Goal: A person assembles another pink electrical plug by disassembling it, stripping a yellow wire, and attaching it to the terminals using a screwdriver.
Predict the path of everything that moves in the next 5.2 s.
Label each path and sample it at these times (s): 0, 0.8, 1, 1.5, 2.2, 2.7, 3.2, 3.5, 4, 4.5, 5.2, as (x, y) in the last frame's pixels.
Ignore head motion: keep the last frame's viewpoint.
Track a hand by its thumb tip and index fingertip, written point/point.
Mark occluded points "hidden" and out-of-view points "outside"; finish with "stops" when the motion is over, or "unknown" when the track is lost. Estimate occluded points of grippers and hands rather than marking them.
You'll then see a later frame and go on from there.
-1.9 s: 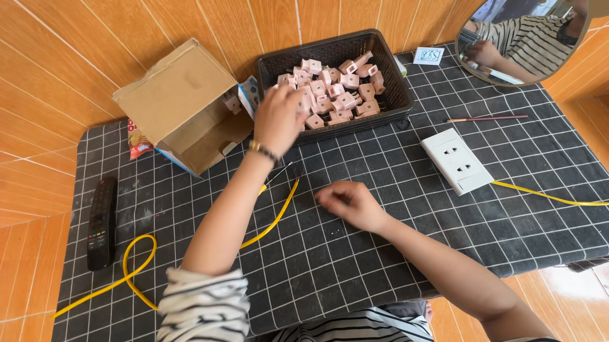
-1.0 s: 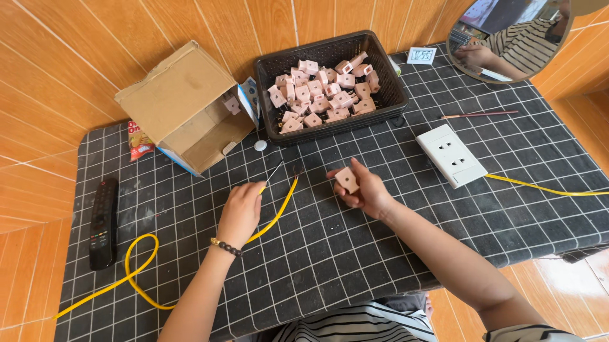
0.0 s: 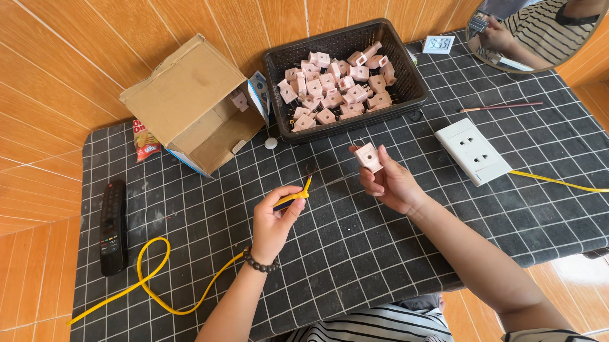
pink plug body: (369, 158) (355, 167) (352, 170) (349, 171) (345, 174) (348, 172) (340, 175) (343, 171) (356, 165) (352, 168) (347, 172)
left hand: (304, 199)/(302, 187) (308, 206)/(305, 198) (308, 206)/(305, 198) (308, 209)/(303, 200) (296, 201)/(299, 197) (296, 201)/(300, 192) (299, 202)/(294, 191) (299, 201)/(294, 195) (302, 208)/(300, 195) (307, 211)/(308, 198) (296, 203)/(300, 194)
right hand: (381, 144)/(351, 148) (369, 165)/(341, 163) (366, 166)/(341, 165) (361, 172)/(337, 160) (349, 185)/(339, 165) (353, 181)/(344, 162) (346, 181)/(337, 168) (347, 180)/(340, 162) (368, 168)/(348, 165) (361, 174)/(343, 161) (351, 183)/(345, 164)

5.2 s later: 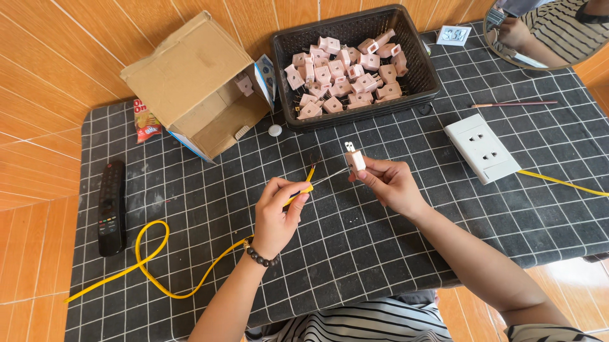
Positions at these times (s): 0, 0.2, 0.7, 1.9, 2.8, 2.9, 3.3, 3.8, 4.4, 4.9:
left hand: (303, 192)/(308, 183) (298, 188)/(304, 182) (291, 186)/(299, 185) (299, 190)/(304, 180) (303, 190)/(303, 174) (299, 192)/(301, 174) (300, 192)/(305, 178) (295, 187)/(301, 177) (302, 191)/(304, 177) (302, 189)/(300, 173)

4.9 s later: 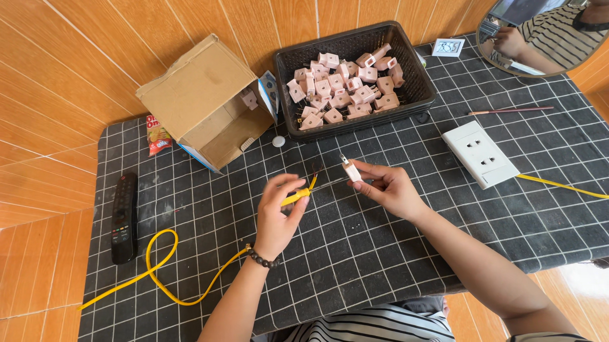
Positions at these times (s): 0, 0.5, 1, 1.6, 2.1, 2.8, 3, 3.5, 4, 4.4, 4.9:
pink plug body: (352, 172) (353, 172) (356, 171) (359, 167) (361, 162) (361, 162) (359, 161) (361, 162) (361, 164) (357, 168) (355, 168)
left hand: (305, 196)/(303, 180) (311, 198)/(308, 183) (300, 189)/(301, 181) (315, 201)/(319, 189) (312, 199)/(314, 185) (311, 198)/(310, 182) (311, 197)/(303, 182) (315, 203)/(314, 191) stops
right hand: (355, 186)/(350, 162) (349, 189)/(346, 164) (350, 184)/(351, 166) (353, 178)/(357, 163) (355, 173)/(359, 154) (355, 173)/(360, 155) (357, 169)/(360, 152) (370, 156)/(357, 156) (372, 159)/(354, 158) (368, 163)/(350, 160) (363, 165)/(351, 156)

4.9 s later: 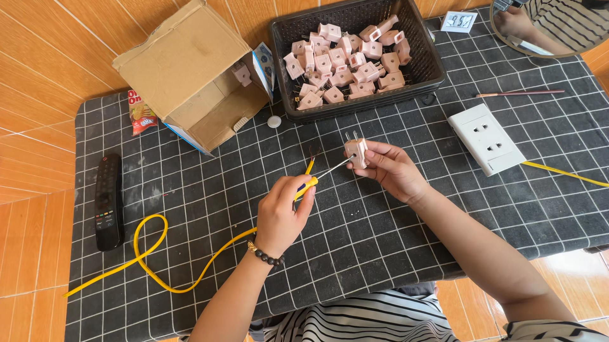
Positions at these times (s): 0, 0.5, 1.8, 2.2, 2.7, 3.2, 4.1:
pink plug cover half: hidden hidden hidden (358, 150) (356, 154) (372, 143) (376, 144)
right hand: (365, 151)/(352, 140) (362, 158)/(357, 141) (361, 159)/(356, 142) (357, 162)/(358, 145) (352, 167)/(356, 152) (368, 151)/(370, 136) (370, 150)/(364, 140)

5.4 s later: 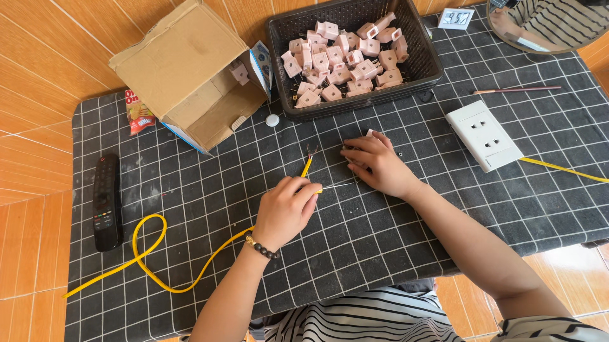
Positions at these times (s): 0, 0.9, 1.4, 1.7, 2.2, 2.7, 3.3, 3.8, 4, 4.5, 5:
yellow-handled screwdriver: (319, 191) (325, 194) (327, 196) (326, 196) (327, 197) (324, 194) (319, 189) (319, 190) (315, 187) (308, 183) (306, 182)
metal plug prong with terminal: hidden hidden (350, 156) (353, 156) (358, 154) (360, 148) (361, 148) (359, 149) (359, 155) (359, 158) (361, 153)
left hand: (315, 194)/(321, 189) (319, 198)/(327, 194) (321, 199)/(327, 194) (321, 199)/(327, 194) (321, 200)/(327, 195) (319, 198)/(325, 193) (317, 193)/(323, 185) (318, 193)/(322, 184) (316, 191)/(319, 180) (309, 186)/(310, 176) (308, 185)/(308, 174)
right hand: (350, 165)/(343, 153) (350, 165)/(349, 149) (354, 162)/(355, 154) (359, 160)/(358, 155) (358, 157)/(360, 155) (366, 143)/(367, 140) (363, 148)/(358, 147) stops

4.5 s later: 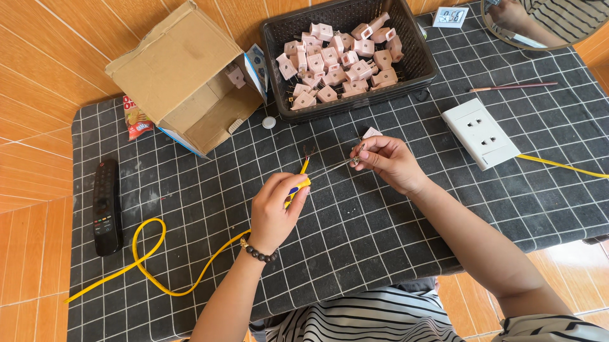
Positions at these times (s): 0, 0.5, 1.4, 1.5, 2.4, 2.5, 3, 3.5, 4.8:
metal plug prong with terminal: (356, 158) (358, 153) (358, 145) (360, 145) (357, 159) (357, 159) (355, 158) (356, 157) (352, 164)
right hand: (360, 153)/(357, 152) (359, 153)/(357, 150) (365, 148)/(358, 140) (364, 149)/(355, 137) (361, 156)/(353, 149) (360, 156)/(353, 150) (357, 160)/(353, 155) (357, 160)/(354, 155) (354, 165)/(351, 159)

